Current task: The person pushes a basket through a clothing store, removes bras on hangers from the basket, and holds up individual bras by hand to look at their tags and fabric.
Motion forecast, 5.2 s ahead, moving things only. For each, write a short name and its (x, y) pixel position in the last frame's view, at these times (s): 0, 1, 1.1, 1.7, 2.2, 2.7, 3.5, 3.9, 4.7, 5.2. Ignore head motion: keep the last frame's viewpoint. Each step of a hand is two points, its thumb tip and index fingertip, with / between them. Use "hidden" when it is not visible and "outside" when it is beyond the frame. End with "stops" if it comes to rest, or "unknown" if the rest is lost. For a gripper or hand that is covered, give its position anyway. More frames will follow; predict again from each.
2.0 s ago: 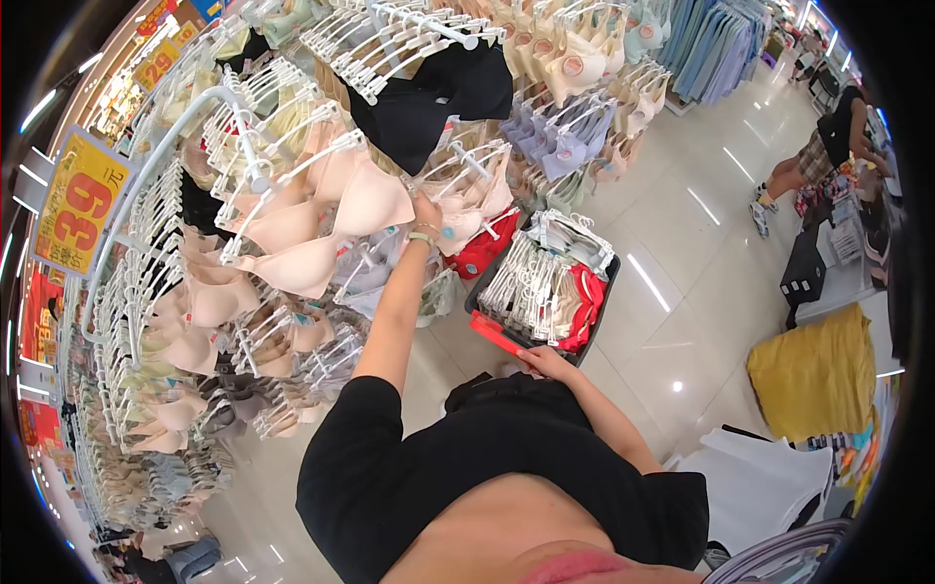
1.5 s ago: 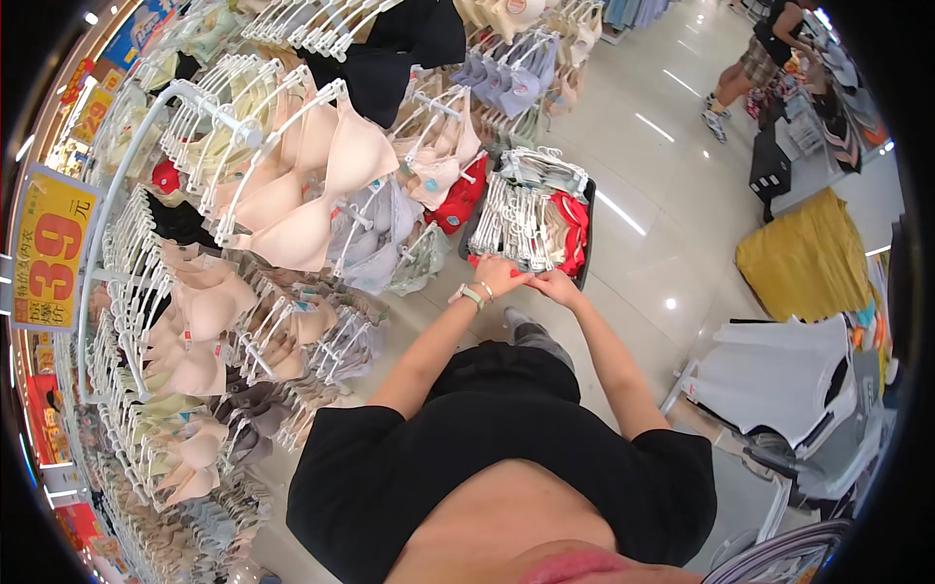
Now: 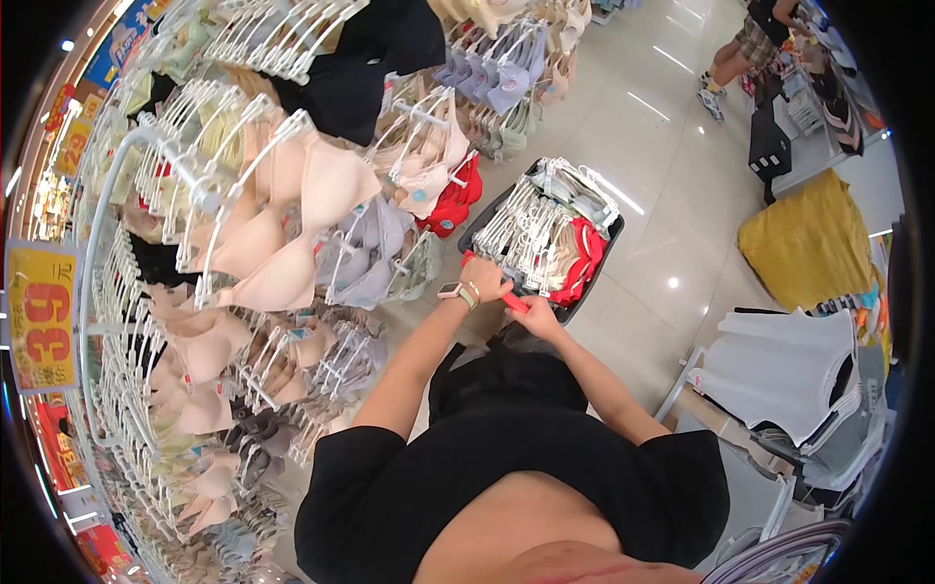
black shopping basket with red handle: (544, 239) (612, 129) (608, 130) (625, 87) (644, 51) (645, 25) outside outside outside outside
bunch of pale blue bras on white hangers: (574, 191) (634, 98) (630, 98) (636, 61) (648, 30) (643, 6) outside outside outside outside
left hand: (509, 284)/(489, 281) (597, 151)/(584, 154) (595, 153)/(582, 156) (636, 114)/(626, 119) (659, 81)/(648, 88) (666, 50)/(660, 55) (656, 11)/(652, 18) outside outside outside
right hand: (508, 311)/(517, 312) (591, 158)/(595, 165) (587, 162)/(592, 169) (628, 127)/(632, 131) (657, 82)/(663, 86) (668, 56)/(671, 56) (658, 21)/(659, 17) outside outside outside

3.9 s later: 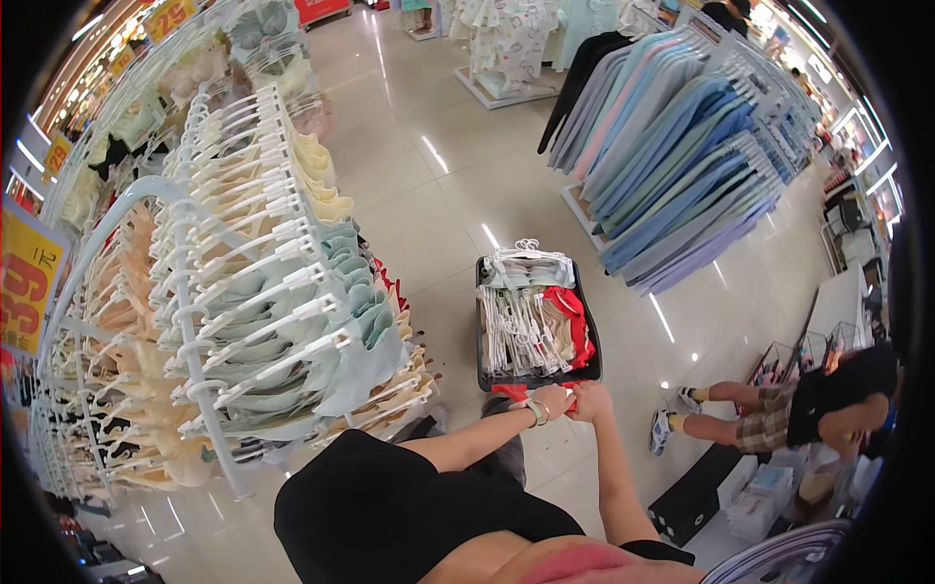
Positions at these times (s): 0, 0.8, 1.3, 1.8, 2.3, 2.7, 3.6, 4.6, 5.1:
black shopping basket with red handle: (536, 321) (504, 234) (464, 187) (425, 157) (413, 143) (388, 117) (353, 105) (290, 113) (268, 125)
bunch of pale blue bras on white hangers: (529, 269) (475, 195) (429, 158) (391, 133) (375, 125) (355, 104) (324, 96) (263, 113) (241, 127)
left hand: (572, 398)/(558, 405) (567, 271)/(551, 281) (521, 206)/(509, 218) (485, 160)/(466, 177) (467, 142)/(450, 161) (441, 116)/(426, 136) (399, 103)/(386, 124) (339, 85)/(334, 107) (317, 88)/(316, 113)
right hand: (565, 412)/(577, 398) (565, 278)/(567, 266) (529, 192)/(529, 189) outside outside outside outside (334, 95)/(335, 98) (307, 94)/(311, 93)

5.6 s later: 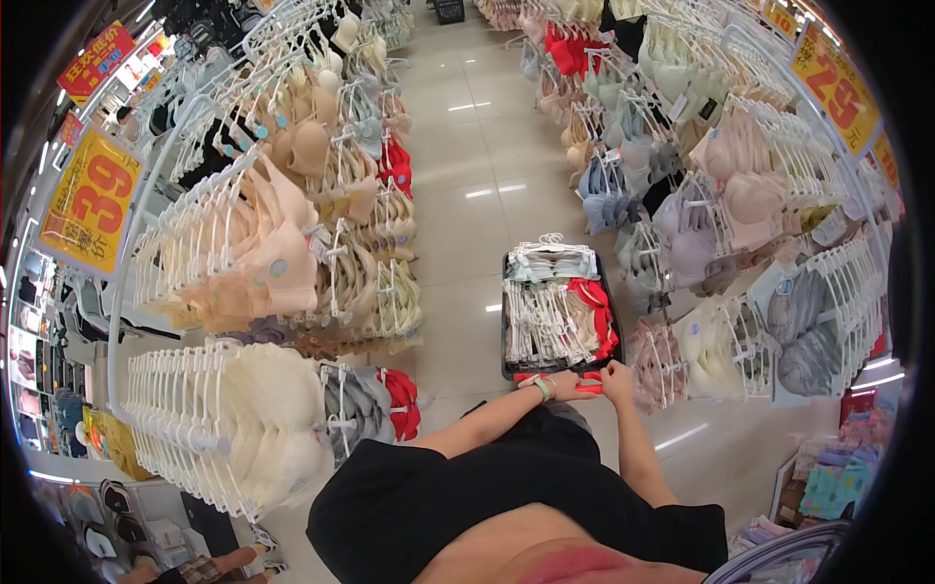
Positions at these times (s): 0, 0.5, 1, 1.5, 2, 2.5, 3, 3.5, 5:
black shopping basket with red handle: (560, 312) (551, 276) (544, 246) (529, 202) (527, 195) (531, 192) (527, 194) (524, 193) (531, 175)
bunch of pale blue bras on white hangers: (552, 263) (535, 229) (528, 206) (513, 181) (517, 195) (519, 188) (515, 197) (515, 184) (489, 141)
left hand: (593, 400)/(570, 396) (581, 357)/(572, 349) (591, 331)/(577, 327) (514, 204)/(501, 198) (499, 203)/(491, 192) (497, 192)/(495, 190) (489, 192)/(484, 192) (488, 189)/(483, 176) (478, 155)/(474, 154)
right hand: (605, 368)/(609, 374) (593, 319)/(594, 322) (583, 305)/(586, 309) (598, 257)/(599, 261) (592, 245)/(593, 247) (597, 245)/(597, 248) (587, 239)/(589, 239) (591, 236)/(592, 240) (584, 214)/(585, 219)

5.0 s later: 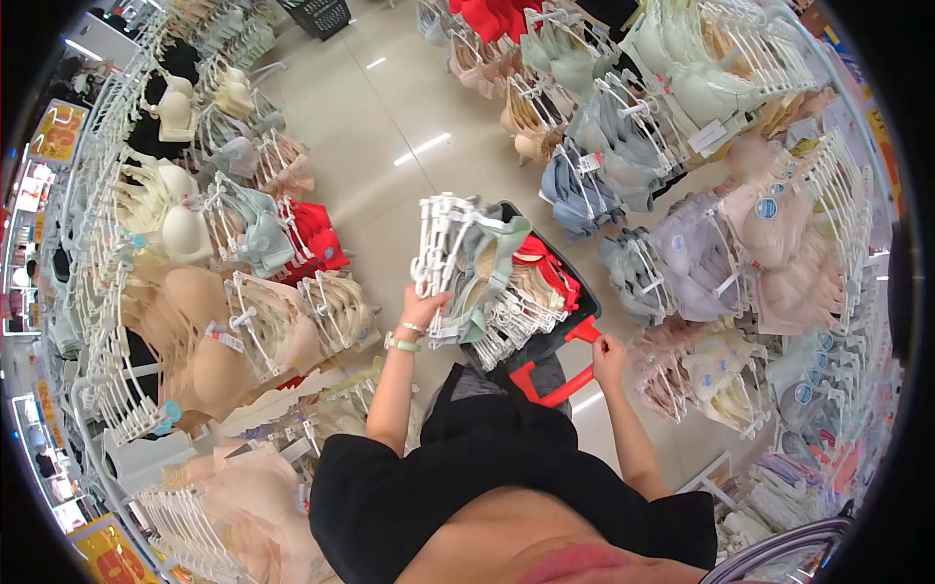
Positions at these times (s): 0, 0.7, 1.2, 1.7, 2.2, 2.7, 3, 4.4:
black shopping basket with red handle: (524, 295) (460, 244) (446, 237) (440, 257) stops
bunch of pale blue bras on white hangers: (456, 263) (346, 351) (367, 394) (415, 399) (398, 465) (399, 505) (404, 489) (415, 452)
mint green lace bra on white hanger: (491, 263) (387, 344) (418, 384) (461, 410) (408, 439) (402, 459) (441, 446) (566, 356)
left hand: (449, 293)/(443, 293) (353, 353)/(354, 349) (402, 412)/(400, 398) (484, 432)/(483, 411) (473, 493)/(481, 459) (445, 356)/(452, 348) (554, 339)/(563, 332) (350, 355)/(363, 339)
right hand: (599, 340)/(600, 346) (532, 239)/(539, 247) (459, 277)/(460, 257) (467, 437)/(411, 393) (478, 517)/(412, 500) (490, 528)/(442, 501) (489, 513)/(464, 477) (638, 378)/(640, 364)

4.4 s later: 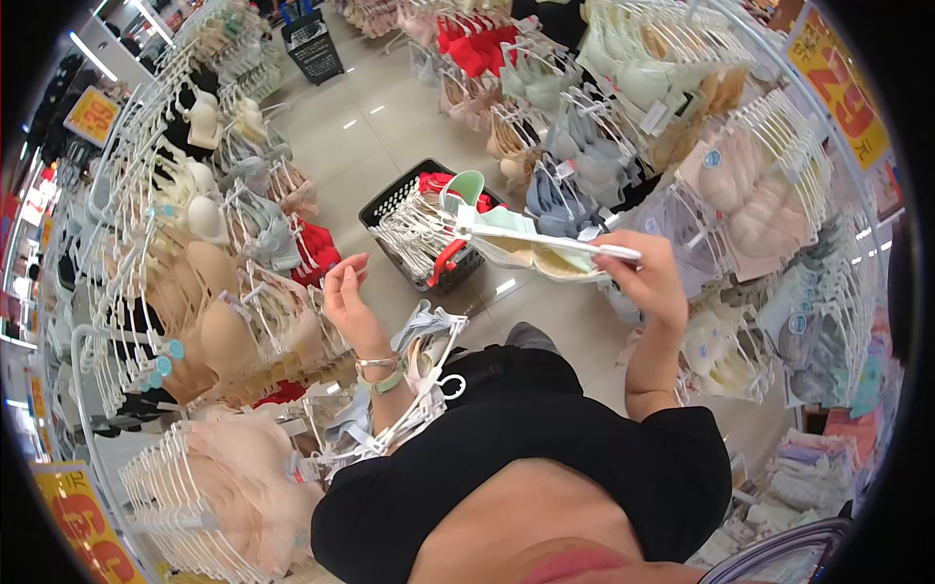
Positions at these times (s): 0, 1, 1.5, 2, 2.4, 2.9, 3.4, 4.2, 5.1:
bunch of pale blue bras on white hangers: (402, 377) (375, 374) (379, 358) (362, 328) (334, 218) (320, 156) (326, 171) (335, 131) (344, 134)
mint green lace bra on white hanger: (529, 245) (530, 281) (545, 308) (511, 250) (474, 151) (407, 82) (387, 89) (400, 72) (478, 79)
left hand: (346, 270)/(358, 258) (496, 265)/(543, 273) (500, 274)/(543, 277) (455, 222)/(495, 215) (386, 136)/(439, 129) (365, 89)/(362, 89) (350, 112)/(340, 107) (347, 79)/(346, 81) (389, 79)/(396, 82)
right hand: (599, 259)/(596, 244) (563, 175)/(568, 172) (628, 288)/(637, 297) (613, 231)/(611, 236) (579, 141)/(578, 148) (497, 49)/(497, 54) (469, 46)/(470, 51) (488, 52)/(489, 58) (527, 58)/(529, 63)

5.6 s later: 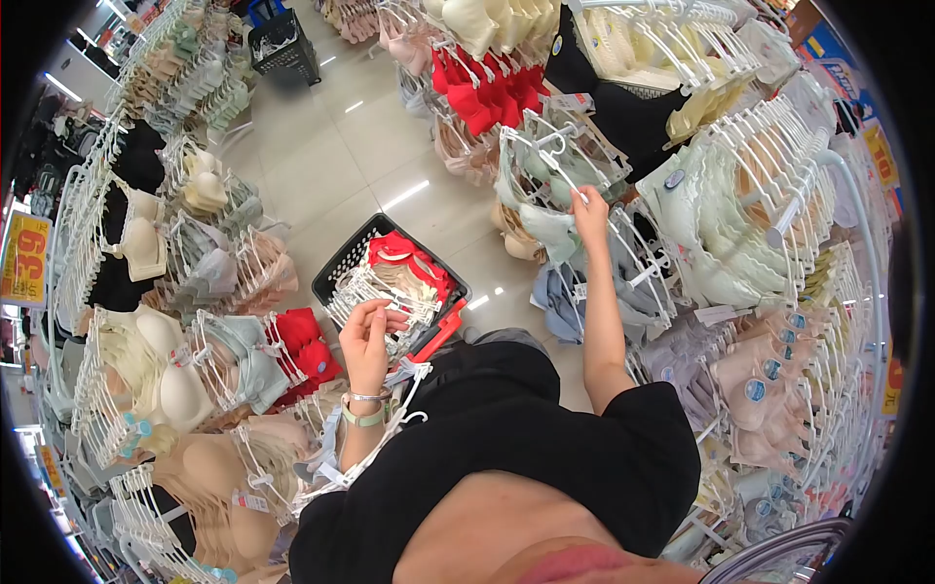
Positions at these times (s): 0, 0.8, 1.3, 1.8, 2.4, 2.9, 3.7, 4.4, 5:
bunch of pale blue bras on white hangers: (340, 441) (340, 437) (338, 443) (318, 460) (318, 473) (312, 473) (320, 470) (357, 463) (361, 464)
mint green lace bra on white hanger: (538, 207) (533, 197) (534, 219) (458, 324) (414, 351) (411, 356) (417, 352) (384, 338) (392, 331)
left hand: (380, 310)/(389, 303) (383, 307)/(390, 302) (378, 310)/(385, 303) (395, 317)/(366, 278) (412, 329)/(419, 318) (407, 333)/(415, 328) (406, 322)/(418, 308) (286, 336)/(296, 319) (284, 339)/(288, 324)
right hand: (573, 190)/(576, 195) (568, 185)/(565, 192) (566, 201)/(566, 214) (580, 268)/(577, 285) (436, 297)/(419, 271) (414, 305)/(411, 295) (422, 296)/(420, 289) (475, 269)/(467, 246) (483, 242)/(472, 228)

